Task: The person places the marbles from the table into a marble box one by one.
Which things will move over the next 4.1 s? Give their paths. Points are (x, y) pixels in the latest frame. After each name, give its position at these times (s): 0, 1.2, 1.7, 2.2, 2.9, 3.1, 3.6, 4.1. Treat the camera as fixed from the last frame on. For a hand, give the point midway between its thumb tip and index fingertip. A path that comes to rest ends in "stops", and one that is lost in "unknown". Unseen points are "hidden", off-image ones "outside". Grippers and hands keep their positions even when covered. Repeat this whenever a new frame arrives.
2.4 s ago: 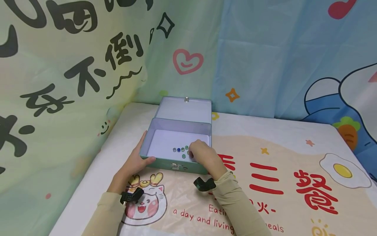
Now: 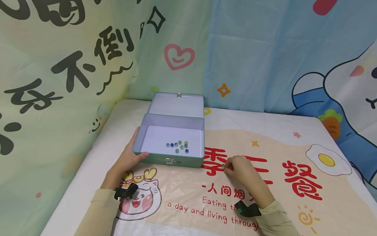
yellow-green glass marble: (224, 166) (223, 161) (209, 145) (200, 138) (188, 139) (187, 142) hidden hidden
right hand: (228, 169) (225, 161) (213, 147) (203, 140) (193, 140) (193, 142) (195, 145) (193, 146)

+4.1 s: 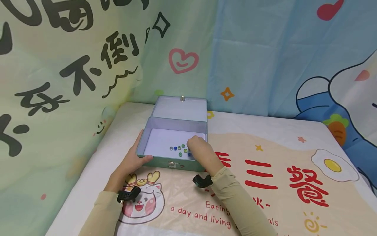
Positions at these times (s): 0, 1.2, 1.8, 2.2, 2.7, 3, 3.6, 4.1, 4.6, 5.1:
green glass marble: (226, 170) (226, 170) (226, 170) (226, 170) (226, 170) (226, 170) (224, 170) (222, 167) (220, 151) (214, 142)
right hand: (197, 149) (205, 136) (230, 135) (228, 153) (229, 166) (228, 168) (228, 169) (226, 165) (223, 150) (217, 141)

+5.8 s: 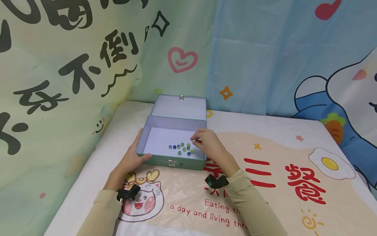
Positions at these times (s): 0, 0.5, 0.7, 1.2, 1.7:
green glass marble: (192, 140) (182, 143) (180, 146) hidden hidden
right hand: (197, 141) (188, 143) (186, 146) (184, 149) (184, 149)

